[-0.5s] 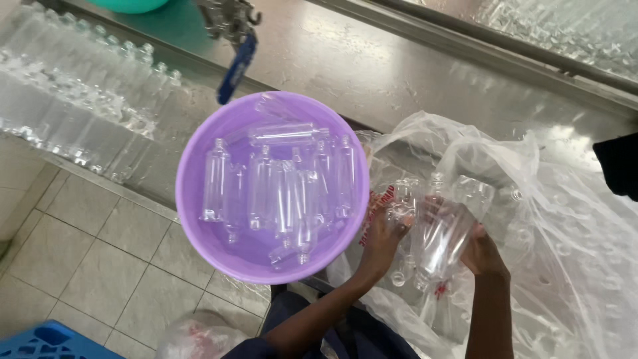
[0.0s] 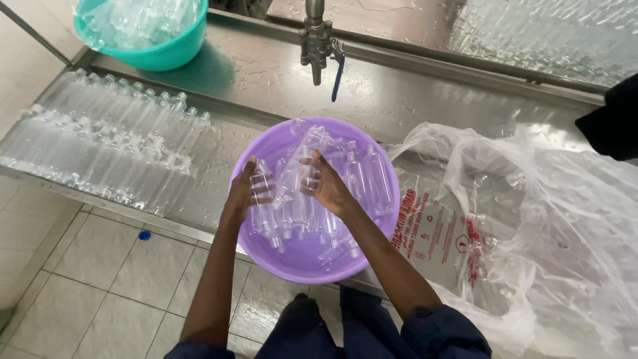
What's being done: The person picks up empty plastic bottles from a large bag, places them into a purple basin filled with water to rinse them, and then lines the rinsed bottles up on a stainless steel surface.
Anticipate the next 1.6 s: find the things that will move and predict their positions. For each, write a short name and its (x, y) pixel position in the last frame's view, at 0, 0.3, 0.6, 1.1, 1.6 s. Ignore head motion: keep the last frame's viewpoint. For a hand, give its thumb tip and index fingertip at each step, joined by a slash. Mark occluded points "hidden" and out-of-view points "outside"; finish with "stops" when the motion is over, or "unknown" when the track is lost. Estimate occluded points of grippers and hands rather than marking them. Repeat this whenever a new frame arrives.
bunch of clear plastic bottles: (301, 170) (416, 212) (458, 258) (459, 230) (449, 226)
clear plastic bottle: (262, 194) (272, 206) (422, 263) hidden hidden
left hand: (250, 156)/(260, 169) (247, 158)/(273, 169) (438, 231)/(420, 210) (463, 244)/(435, 210) (321, 235)/(328, 226)
right hand: (325, 147)/(304, 156) (449, 202)/(413, 193) (473, 238)/(469, 238) (443, 243)/(449, 239) (427, 237)/(413, 220)

